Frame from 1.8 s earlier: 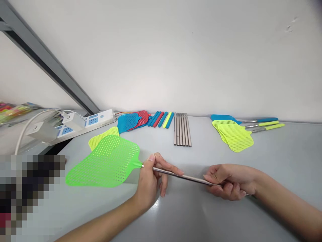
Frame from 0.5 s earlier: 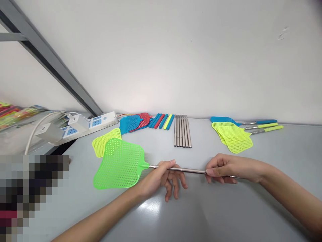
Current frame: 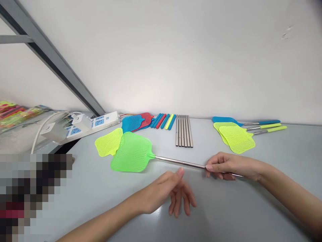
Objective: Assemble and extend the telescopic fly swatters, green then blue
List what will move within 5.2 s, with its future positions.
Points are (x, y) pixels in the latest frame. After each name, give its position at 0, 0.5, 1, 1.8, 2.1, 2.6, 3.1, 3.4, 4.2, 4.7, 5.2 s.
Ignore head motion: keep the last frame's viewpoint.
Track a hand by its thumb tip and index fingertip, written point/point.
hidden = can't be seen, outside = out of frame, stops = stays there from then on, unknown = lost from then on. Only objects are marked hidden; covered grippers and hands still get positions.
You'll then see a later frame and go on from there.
green telescopic fly swatter: (176, 161) (191, 167) (195, 171) (196, 175) (196, 179) (197, 181) (195, 175) (195, 171) (194, 168) (196, 171) (197, 177)
left hand: (182, 167)/(198, 210) (173, 169)/(169, 173) (177, 178)/(168, 184) (180, 176)/(172, 184) (182, 180)/(174, 188) (182, 181)/(173, 188) (181, 177)/(175, 181) (178, 174)/(187, 170) (171, 170)/(162, 177) (173, 171)/(166, 179) (178, 176)/(171, 183)
right hand: (208, 168)/(210, 179) (217, 166)/(219, 178) (216, 166)/(227, 177) (211, 173)/(224, 183) (208, 176)/(222, 187) (207, 177)/(217, 191) (209, 180)/(213, 185) (213, 176)/(218, 180) (214, 169)/(223, 175) (213, 172)/(224, 181) (210, 177)/(223, 186)

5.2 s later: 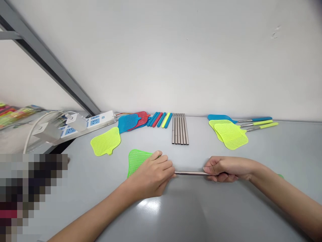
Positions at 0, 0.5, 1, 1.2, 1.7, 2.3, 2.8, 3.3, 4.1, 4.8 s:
green telescopic fly swatter: (192, 173) (194, 177) (196, 181) (196, 182) (193, 180) (188, 174) (182, 166) (178, 162) (177, 158) (177, 158)
left hand: (174, 173)/(167, 180) (176, 177)/(169, 184) (179, 182)/(170, 187) (179, 183)/(170, 188) (178, 180)/(169, 185) (177, 177)/(166, 177) (171, 166)/(168, 170) (165, 161)/(161, 167) (167, 157)/(160, 163) (167, 157)/(163, 163)
right hand: (204, 173)/(217, 181) (203, 175)/(217, 183) (201, 179)/(214, 189) (201, 180)/(212, 190) (199, 178)/(209, 190) (197, 171)/(197, 187) (201, 163)/(204, 176) (206, 160)/(205, 170) (214, 168)/(219, 169) (211, 164)/(215, 167)

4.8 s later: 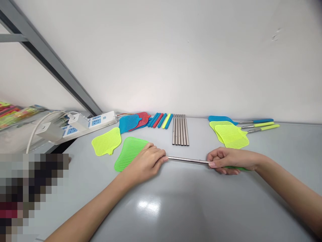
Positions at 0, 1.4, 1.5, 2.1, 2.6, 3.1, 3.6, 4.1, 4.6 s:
green telescopic fly swatter: (177, 159) (176, 167) (175, 166) (175, 171) (175, 173) (173, 168) (169, 162) (169, 165) (169, 165)
left hand: (167, 158)/(163, 163) (175, 169)/(165, 168) (176, 169)/(165, 169) (178, 176)/(166, 178) (181, 176)/(167, 179) (177, 170)/(166, 174) (172, 163)/(162, 171) (173, 166)/(164, 173) (174, 166)/(163, 173)
right hand: (212, 166)/(216, 168) (210, 170)/(212, 178) (210, 171)/(212, 179) (207, 176)/(216, 185) (203, 176)/(210, 190) (201, 168)/(202, 183) (211, 150)/(217, 168) (208, 146)/(203, 156) (209, 165)/(204, 168)

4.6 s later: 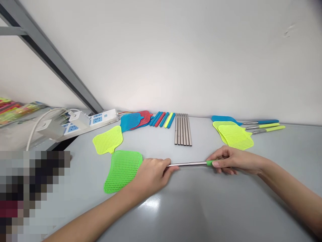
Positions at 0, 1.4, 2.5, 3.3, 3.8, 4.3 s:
green telescopic fly swatter: (171, 165) (170, 160) (170, 162) (170, 159) (167, 154) (164, 156)
left hand: (177, 166)/(165, 173) (175, 161)/(165, 166) (172, 162)/(169, 167) (171, 161)/(169, 163) (170, 156)/(168, 158) (169, 158)/(161, 161)
right hand: (213, 167)/(207, 169) (212, 171)/(221, 180) (208, 170)/(212, 182) (206, 169)/(210, 183) (209, 169)/(205, 168) (209, 162)/(207, 165)

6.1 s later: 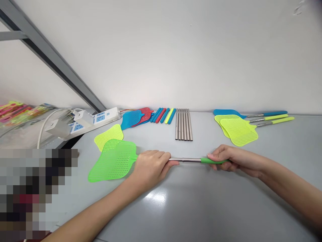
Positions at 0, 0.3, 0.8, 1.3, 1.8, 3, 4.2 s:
green telescopic fly swatter: (167, 159) (166, 158) (166, 156) (165, 155) (168, 161) (167, 160) (162, 150)
left hand: (176, 161)/(164, 165) (176, 161)/(164, 164) (175, 158)/(164, 161) (174, 158)/(163, 160) (177, 164)/(167, 166) (179, 165)/(167, 167) (170, 153)/(158, 154)
right hand: (208, 156)/(217, 171) (207, 157)/(214, 172) (204, 162)/(207, 165) (203, 159)/(209, 167) (205, 163)/(216, 176) (201, 169)/(210, 180) (199, 159)/(201, 170)

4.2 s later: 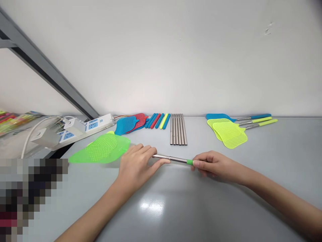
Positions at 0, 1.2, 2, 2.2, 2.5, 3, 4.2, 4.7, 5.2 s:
green telescopic fly swatter: (157, 156) (161, 158) (161, 167) (161, 167) (161, 167) (162, 166) (166, 169) (168, 171) (163, 161)
left hand: (165, 158)/(153, 160) (166, 160)/(160, 162) (169, 169)/(159, 175) (169, 169)/(160, 175) (169, 168)/(161, 174) (169, 166)/(161, 174) (174, 172)/(168, 177) (177, 173)/(170, 177) (173, 163)/(163, 166)
right hand: (194, 164)/(196, 174) (195, 166)/(196, 173) (195, 169)/(201, 176) (194, 168)/(200, 176) (193, 167)/(198, 175) (193, 166)/(197, 174) (196, 167)/(203, 180) (195, 166)/(204, 184) (200, 163)/(201, 169)

